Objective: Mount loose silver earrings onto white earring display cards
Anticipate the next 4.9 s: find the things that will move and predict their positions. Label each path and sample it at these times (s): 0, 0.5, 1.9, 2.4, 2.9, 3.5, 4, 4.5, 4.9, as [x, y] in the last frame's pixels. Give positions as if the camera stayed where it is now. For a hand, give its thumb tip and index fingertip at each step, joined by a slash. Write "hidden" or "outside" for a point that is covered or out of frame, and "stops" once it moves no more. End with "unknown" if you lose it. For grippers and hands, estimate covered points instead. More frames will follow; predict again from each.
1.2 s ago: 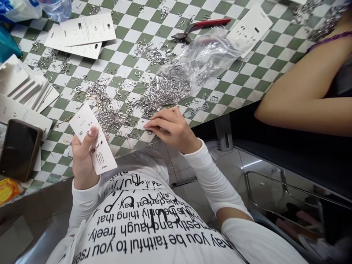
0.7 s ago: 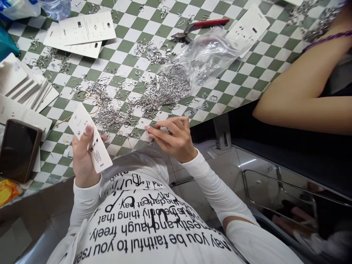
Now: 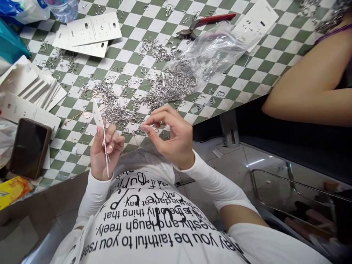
white earring display card: [103, 138] [103, 140] [106, 146] [93, 139] [124, 106] [104, 103] [107, 101] [111, 111] [111, 109]
small silver earring: [141, 128] [103, 132] [107, 141] [114, 143] hidden hidden hidden hidden hidden
left hand: [101, 124]/[105, 126] [98, 127]/[109, 129] [102, 136]/[109, 134] [113, 140]/[100, 135] unknown
right hand: [144, 125]/[146, 128] [110, 135]/[113, 134] [112, 145]/[112, 140] [120, 156]/[120, 141] [135, 122]/[127, 125] [150, 65]/[152, 62] [151, 64]/[152, 66] [153, 68]/[152, 64] [146, 67]/[150, 68]

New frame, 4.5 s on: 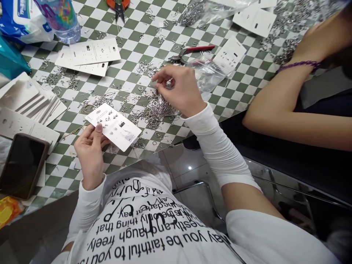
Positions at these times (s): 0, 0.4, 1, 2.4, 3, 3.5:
white earring display card: [113, 127] [113, 125] [112, 129] [139, 118] [138, 123] [133, 126]
small silver earring: hidden [147, 88] [152, 98] [138, 141] [143, 143] [142, 134]
left hand: [102, 124]/[104, 124] [101, 124]/[102, 122] [117, 134]/[109, 125] [131, 142]/[134, 135] [138, 136]/[139, 130] [128, 131]/[127, 128]
right hand: [151, 88]/[150, 85] [144, 86]/[148, 87] [149, 102]/[154, 99] [150, 143]/[156, 168] [149, 143]/[145, 158] [151, 133]/[149, 135]

